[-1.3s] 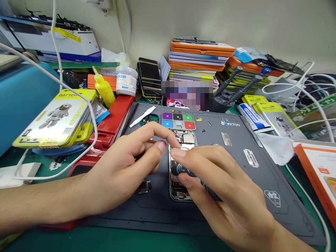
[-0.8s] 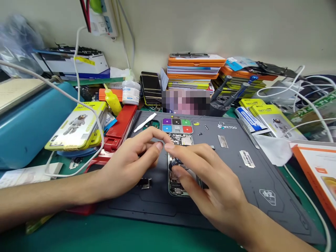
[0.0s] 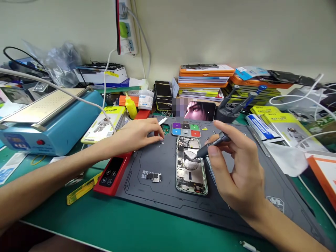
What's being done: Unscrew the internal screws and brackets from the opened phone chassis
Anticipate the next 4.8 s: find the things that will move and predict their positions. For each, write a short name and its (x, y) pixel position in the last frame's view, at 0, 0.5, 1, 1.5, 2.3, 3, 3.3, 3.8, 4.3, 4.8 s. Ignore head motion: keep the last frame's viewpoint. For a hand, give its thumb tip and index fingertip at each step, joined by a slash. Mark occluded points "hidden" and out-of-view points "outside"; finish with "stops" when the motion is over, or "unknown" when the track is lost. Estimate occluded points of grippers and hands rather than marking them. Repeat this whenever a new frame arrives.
gray precision screwdriver: (209, 147) (212, 151) (220, 149) (224, 149) (220, 149) (212, 154) (205, 168) (209, 163) (199, 170) (196, 172)
small metal bracket: hidden hidden hidden hidden hidden (188, 154) (186, 155) (187, 155) (180, 166) (180, 166)
left hand: (162, 136)/(162, 138) (164, 140)/(160, 143) (183, 159)/(182, 162) (176, 137)/(175, 139) (164, 146)/(160, 148) (189, 154)/(186, 149) (190, 154)/(185, 147) (188, 158)/(186, 145) (177, 144)/(180, 147) (180, 156)/(169, 169)
right hand: (211, 149)/(221, 119) (211, 152)/(219, 125) (220, 148)/(227, 122) (230, 142)/(228, 120) (223, 146)/(223, 122) (201, 157)/(194, 142) (196, 165)/(188, 155) (196, 160)/(190, 155) (195, 165)/(186, 165) (197, 167)/(187, 170)

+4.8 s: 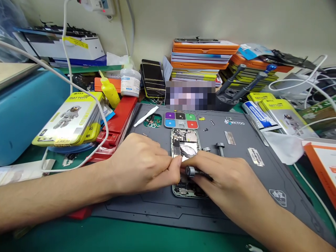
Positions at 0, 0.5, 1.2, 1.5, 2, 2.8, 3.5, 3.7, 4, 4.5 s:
gray precision screwdriver: (195, 172) (194, 173) (193, 185) (192, 186) (192, 188) (222, 147) (198, 174) (201, 177) (263, 165) hidden
small metal bracket: (176, 166) (176, 167) (178, 169) (178, 169) (177, 170) (179, 173) (179, 170) (180, 171) hidden hidden
left hand: (178, 157)/(163, 173) (178, 169)/(159, 180) (180, 171)/(162, 181) (180, 170)/(163, 180) (180, 174)/(166, 181) (186, 182)/(172, 186) (187, 179)/(170, 187) (187, 178)/(170, 186) (187, 185)/(175, 186) (185, 186)/(170, 192)
right hand: (196, 166)/(185, 170) (197, 167)/(182, 171) (204, 178)/(180, 175) (204, 177)/(182, 178) (203, 180)/(187, 187) (208, 146)/(199, 131) (204, 168)/(190, 165) (205, 169)/(188, 161) (246, 169)/(237, 120) unknown

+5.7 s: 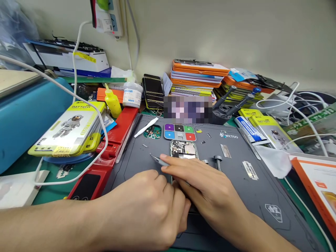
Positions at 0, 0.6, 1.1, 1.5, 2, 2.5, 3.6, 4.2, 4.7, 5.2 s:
gray precision screwdriver: (163, 162) (185, 159) (216, 158) (208, 164) (206, 162) stops
left hand: (185, 203)/(173, 203) (186, 200)/(173, 203) (185, 189)/(169, 189) (184, 190)/(169, 188) (181, 187)/(167, 192) (181, 186)/(168, 191) (182, 188)/(169, 192) stops
right hand: (182, 176)/(164, 170) (191, 162)/(185, 145) (215, 154)/(220, 130) (207, 165)/(213, 134) (207, 161)/(211, 133) stops

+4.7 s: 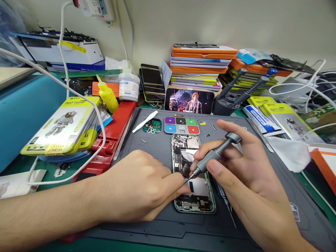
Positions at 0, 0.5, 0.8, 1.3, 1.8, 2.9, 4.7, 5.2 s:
gray precision screwdriver: (212, 157) (213, 156) (221, 157) (208, 167) (201, 173) (201, 170) (196, 179) (197, 177)
right hand: (209, 156)/(216, 123) (212, 154)/(218, 121) (213, 164)/(242, 117) (200, 176)/(210, 139) (208, 181)/(201, 142) (219, 178)/(200, 148) (217, 186)/(190, 165) (219, 181)/(193, 157)

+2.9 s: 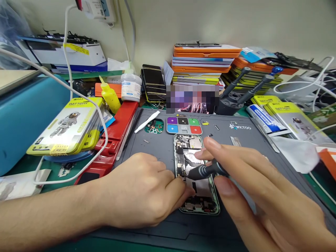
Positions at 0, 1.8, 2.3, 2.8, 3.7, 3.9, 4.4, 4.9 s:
gray precision screwdriver: (205, 171) (199, 179) (201, 178) (203, 177) (201, 175) stops
right hand: (223, 179)/(204, 148) (220, 187)/(193, 165) (223, 182)/(196, 157) (223, 183)/(197, 159) (207, 179)/(192, 157) (208, 179)/(197, 152) (210, 183)/(195, 154) (207, 181)/(193, 151)

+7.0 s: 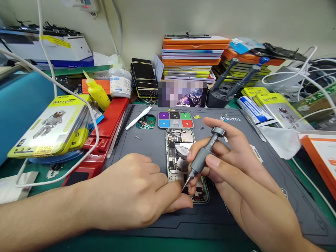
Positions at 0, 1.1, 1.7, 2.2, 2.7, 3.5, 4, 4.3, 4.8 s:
left hand: (189, 198)/(165, 196) (187, 194)/(169, 194) (186, 196)/(166, 194) (185, 198)/(165, 197) (185, 198)/(165, 197) (186, 197)/(167, 195) (186, 197)/(165, 196) (188, 202)/(169, 195) (191, 224)/(164, 213)
right hand: (212, 150)/(204, 121) (209, 146)/(205, 121) (205, 150)/(204, 122) (205, 152)/(202, 124) (203, 150)/(200, 123) (203, 150)/(199, 123) (203, 150)/(199, 123) (212, 143)/(210, 117) (202, 161)/(237, 114)

